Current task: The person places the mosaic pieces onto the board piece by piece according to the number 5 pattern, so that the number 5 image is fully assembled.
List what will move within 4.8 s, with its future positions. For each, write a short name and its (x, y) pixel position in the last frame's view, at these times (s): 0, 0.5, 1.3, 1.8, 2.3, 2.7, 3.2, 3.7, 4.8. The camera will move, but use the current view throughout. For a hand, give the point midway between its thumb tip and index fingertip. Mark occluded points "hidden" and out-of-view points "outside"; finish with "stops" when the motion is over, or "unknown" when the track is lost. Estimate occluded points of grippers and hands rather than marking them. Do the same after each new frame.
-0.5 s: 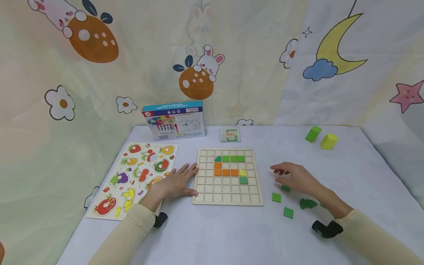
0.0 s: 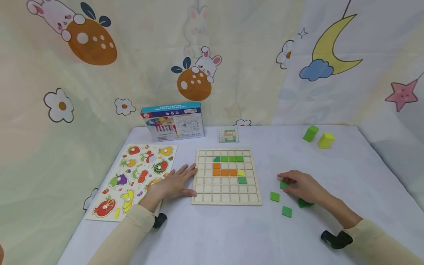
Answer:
green square tile: (284, 185) (268, 182) (243, 188) stops
green quarter-circle tile: (309, 204) (309, 204) (309, 204) (309, 204) (309, 204) (310, 201) (309, 189) (308, 190) (298, 186)
right hand: (284, 184) (268, 180) (241, 189) (244, 187) (290, 181) (310, 201) (310, 192) (311, 191) (297, 187)

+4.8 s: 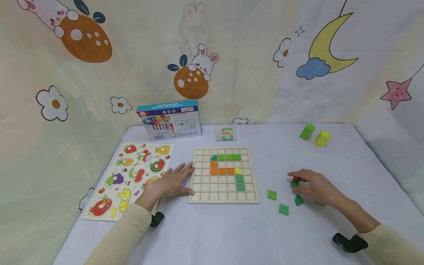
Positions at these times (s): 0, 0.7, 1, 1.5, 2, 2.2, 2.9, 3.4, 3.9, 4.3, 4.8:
green quarter-circle tile: (295, 184) (243, 193) stops
green square tile: (284, 210) (284, 210) (284, 210) (284, 210) (284, 210) (284, 210) (284, 205) (270, 193) (236, 194) (233, 195) (232, 195)
right hand: (293, 184) (240, 195) (239, 196) (240, 196) (274, 183) (277, 187) (279, 204) (266, 192) (233, 194) stops

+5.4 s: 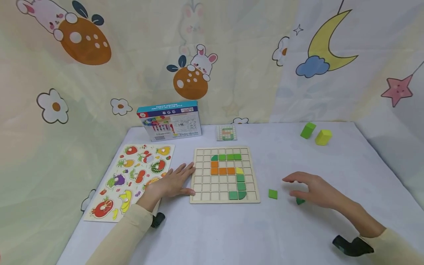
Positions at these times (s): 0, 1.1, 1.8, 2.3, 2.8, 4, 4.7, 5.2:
green square tile: hidden (308, 188) (230, 190) (224, 194) stops
green quarter-circle tile: (300, 200) (300, 200) (300, 200) (300, 200) (300, 200) (300, 198) (269, 188) (218, 194)
right hand: (289, 189) (307, 189) (227, 192) (220, 197) (221, 197) (298, 198) (268, 188) (216, 195)

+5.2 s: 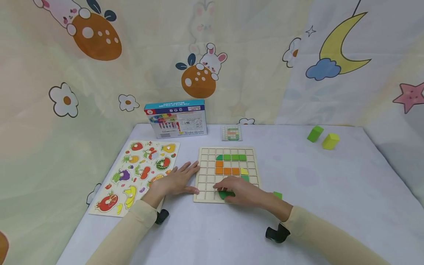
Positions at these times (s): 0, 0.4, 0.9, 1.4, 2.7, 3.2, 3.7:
lime green square tile: (278, 195) (278, 195) (278, 195) (278, 195) (277, 195) (245, 184) (219, 186)
right hand: (220, 195) (216, 196) (216, 197) (216, 197) (275, 195) (241, 185) (213, 187)

